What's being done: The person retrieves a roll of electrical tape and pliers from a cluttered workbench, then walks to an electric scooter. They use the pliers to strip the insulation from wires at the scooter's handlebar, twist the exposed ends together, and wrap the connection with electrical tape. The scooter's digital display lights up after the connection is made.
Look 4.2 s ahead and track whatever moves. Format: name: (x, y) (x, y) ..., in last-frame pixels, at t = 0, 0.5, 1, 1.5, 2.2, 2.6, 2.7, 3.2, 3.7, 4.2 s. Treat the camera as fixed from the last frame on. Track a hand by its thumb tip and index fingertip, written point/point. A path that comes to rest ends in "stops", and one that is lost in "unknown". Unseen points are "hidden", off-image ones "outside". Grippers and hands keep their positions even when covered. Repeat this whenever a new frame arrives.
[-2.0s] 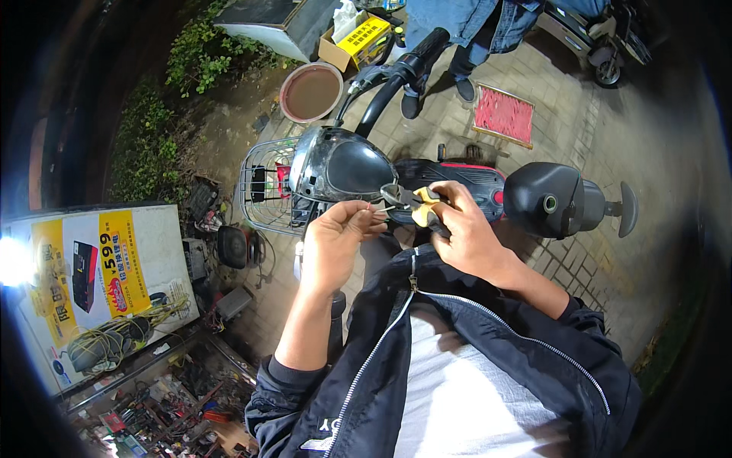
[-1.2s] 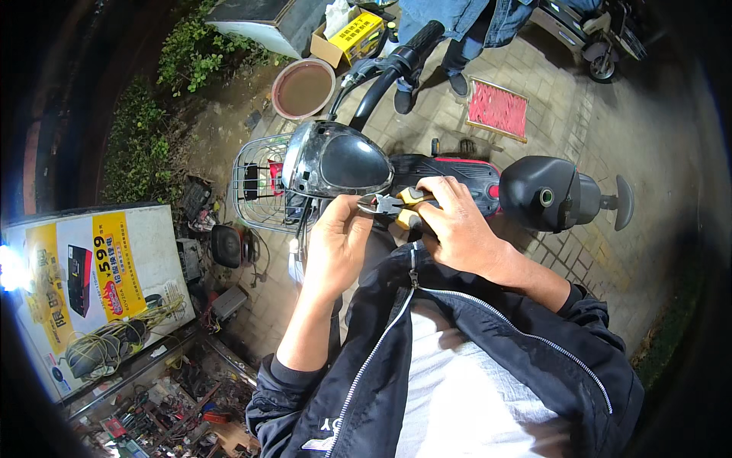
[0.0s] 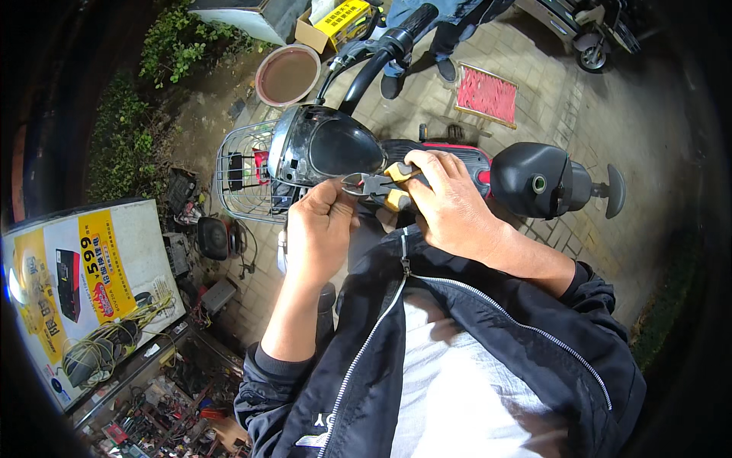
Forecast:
yellow and black pliers: (393, 187) (396, 193) (424, 163) (399, 194) (386, 183) (394, 188) (399, 184) (394, 182) (380, 184) (413, 194)
left hand: (351, 191)/(359, 187) (351, 190)/(354, 196) (342, 193)/(353, 184) (341, 192)/(341, 186) (341, 186)/(347, 177) (353, 194)/(358, 189) (355, 192)/(360, 182) (354, 190)/(360, 176) (341, 186)/(343, 189) (340, 193)/(332, 180)
right hand: (418, 205)/(410, 185) (419, 227)/(395, 212) (442, 216)/(417, 210) (419, 220)/(410, 196) (405, 196)/(403, 181) (407, 216)/(401, 187) (408, 213)/(404, 184) (412, 203)/(411, 190) (417, 221)/(403, 216) (419, 228)/(403, 211)

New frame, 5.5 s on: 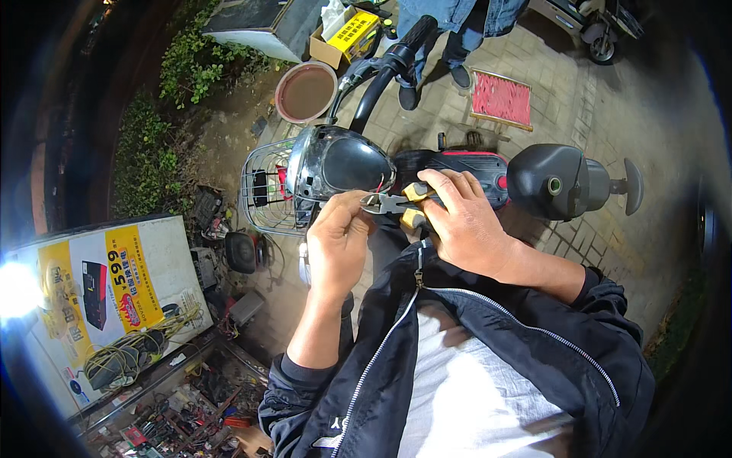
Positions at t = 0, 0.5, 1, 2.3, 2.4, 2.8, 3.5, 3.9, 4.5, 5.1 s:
yellow and black pliers: (409, 206) (407, 208) (400, 218) (560, 191) (563, 188) (570, 180) (564, 194) stops
small switch with red and green wire leads: hidden hidden hidden hidden hidden hidden hidden (478, 177) (406, 192) (401, 193)
bundle of thin colored scooter wires: (377, 192) (375, 196) (381, 187) (353, 201) (351, 202) (354, 200) (359, 197) (365, 200) stops
left hand: (368, 210)/(372, 199) (371, 210)/(370, 204) (365, 207)/(368, 214) (315, 224)/(311, 211) (326, 225)/(322, 210) (349, 214)/(344, 192) (342, 222)/(339, 211) (358, 227)/(355, 220) (361, 212)/(358, 198) (363, 216)/(360, 209)
right hand: (431, 222)/(426, 206) (427, 225)/(424, 211) (432, 247)/(417, 234) (546, 207)/(560, 196) (549, 206)/(562, 194) (568, 170)/(573, 167) (609, 179)/(611, 178) (477, 192)/(471, 184) (375, 205)/(365, 203) (376, 201)/(370, 205)

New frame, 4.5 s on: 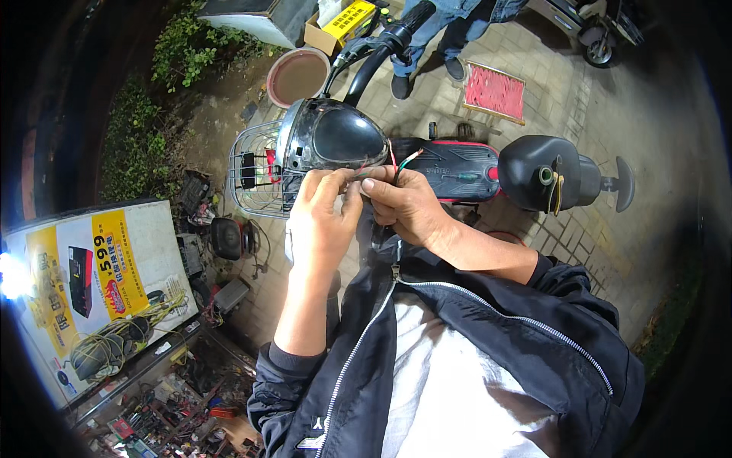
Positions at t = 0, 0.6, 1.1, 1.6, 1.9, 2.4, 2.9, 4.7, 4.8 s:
small switch with red and green wire leads: (398, 168) (394, 170) (387, 176) (389, 179) (392, 172) (383, 180) (395, 180) (407, 198) (407, 199)
left hand: (351, 187)/(349, 173) (353, 192)/(351, 184) (351, 194)/(349, 186) (350, 195)/(347, 186) (349, 202)/(347, 191) (348, 197)/(347, 184) (341, 202)/(342, 191) (355, 201)/(357, 194) (355, 201)/(358, 194)
right hand: (366, 180)/(356, 179) (368, 176)/(361, 181) (361, 185)/(357, 189) (363, 184)/(355, 185) (367, 179)/(357, 185) (358, 197)/(353, 193) (366, 184)/(365, 186) (391, 208)/(391, 208) (392, 204)/(389, 206)

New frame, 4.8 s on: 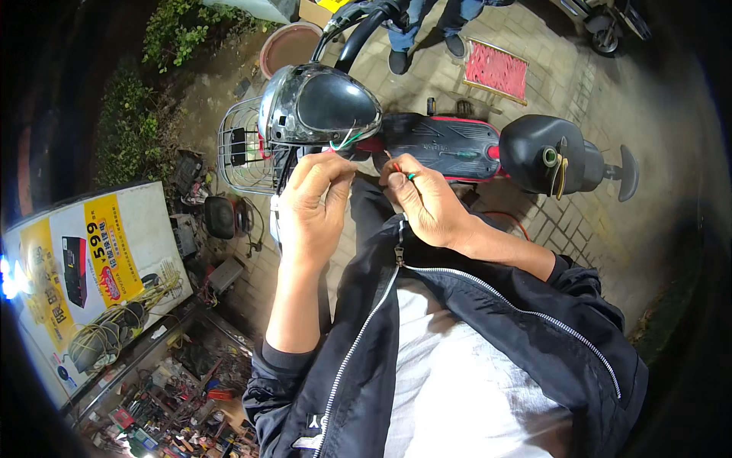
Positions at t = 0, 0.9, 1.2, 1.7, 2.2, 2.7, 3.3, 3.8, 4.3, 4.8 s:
small switch with red and green wire leads: (403, 174) (361, 171) hidden hidden hidden (369, 194) (381, 192) (352, 180) (327, 187) (338, 198)
bundle of thin colored scooter wires: (347, 142) (346, 144) (346, 146) (348, 145) (348, 144) (350, 147) (350, 143) (350, 136) (329, 154) (332, 153)
left hand: (345, 175)/(348, 167) (348, 174)/(347, 151) (351, 174)/(354, 155) (353, 178)/(358, 164) (353, 181)/(355, 167) (355, 198)/(360, 185) (387, 206)/(357, 172) (357, 180)/(363, 185) (328, 187)/(333, 191) (338, 200)/(345, 195)
right hand: (385, 180)/(383, 182) (362, 184)/(358, 177) (365, 189)/(360, 174) (368, 189)/(362, 173) (374, 185)/(373, 169) (369, 177)/(371, 190) (372, 171)/(368, 175) (370, 175)/(372, 172) (361, 197)/(349, 182) (354, 197)/(362, 187)

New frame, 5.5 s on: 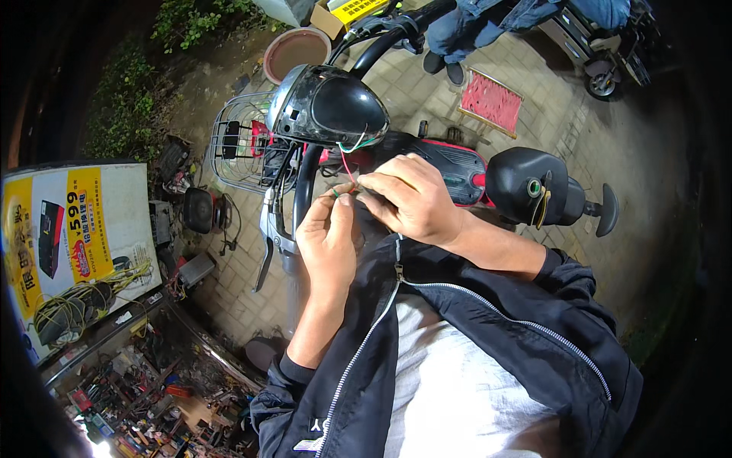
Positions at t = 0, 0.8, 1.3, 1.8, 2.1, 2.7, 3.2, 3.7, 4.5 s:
roll of black electrical tape: (533, 188) (533, 188) (533, 188) (533, 188) (533, 188) (533, 188) (531, 187) (462, 185) (419, 241)
small switch with red and green wire leads: (344, 191) (344, 195) (347, 194) (349, 195) (348, 196) (341, 204) (335, 200) (348, 211) (361, 159)
bundle of thin colored scooter wires: (348, 150) (348, 150) (349, 150) (350, 150) (350, 151) (346, 151) (330, 154) (343, 148) (346, 148)
left hand: (342, 194)/(350, 184) (345, 197)/(351, 186) (348, 197)/(354, 186) (350, 197)/(355, 187) (348, 198)/(356, 187) (353, 194)/(349, 190) (321, 185)/(325, 194) (336, 208)/(333, 190) (417, 181)/(416, 170)
right hand: (368, 196)/(369, 183) (365, 197)/(365, 185) (371, 188)/(369, 182) (368, 178)/(364, 192) (366, 196)/(366, 184) (424, 160)/(422, 173) (523, 199)/(532, 191) (466, 206)/(461, 195) (422, 267)/(415, 255)

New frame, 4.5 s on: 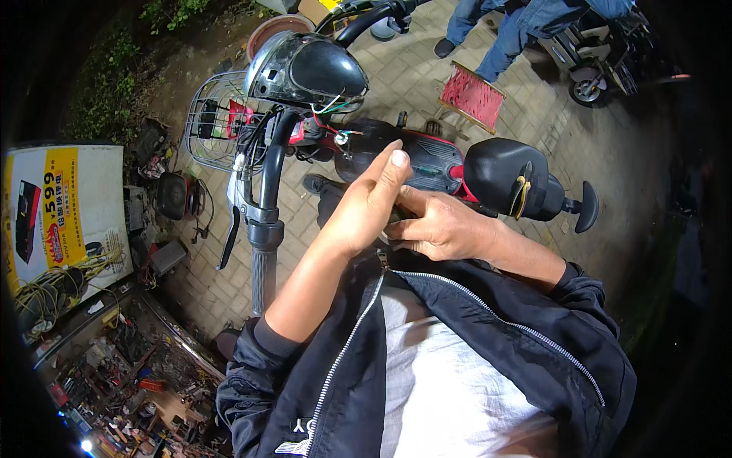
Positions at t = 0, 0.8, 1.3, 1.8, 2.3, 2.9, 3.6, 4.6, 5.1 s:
roll of black electrical tape: (396, 215) hidden hidden (405, 196) (400, 177) (408, 170) (403, 181) (412, 141) (329, 162)
small switch with red and green wire leads: (337, 136) (337, 136) (337, 136) (337, 136) (337, 136) (337, 136) (337, 136) (335, 167) (332, 191)
left hand: (396, 153)/(395, 146) (385, 191)/(406, 180) (392, 181)/(397, 165) (363, 180)/(360, 182) (406, 205)/(383, 163) (393, 193)/(376, 171) (374, 195)/(375, 186) (343, 163)/(339, 161) (315, 173)/(312, 159)
right hand: (398, 247)/(392, 233) (387, 243)/(379, 234) (385, 243)/(371, 224) (424, 208)/(412, 202) (415, 197)/(402, 165) (405, 214)/(407, 184) (403, 219)/(399, 193) (420, 152)/(409, 143) (339, 163)/(331, 161)

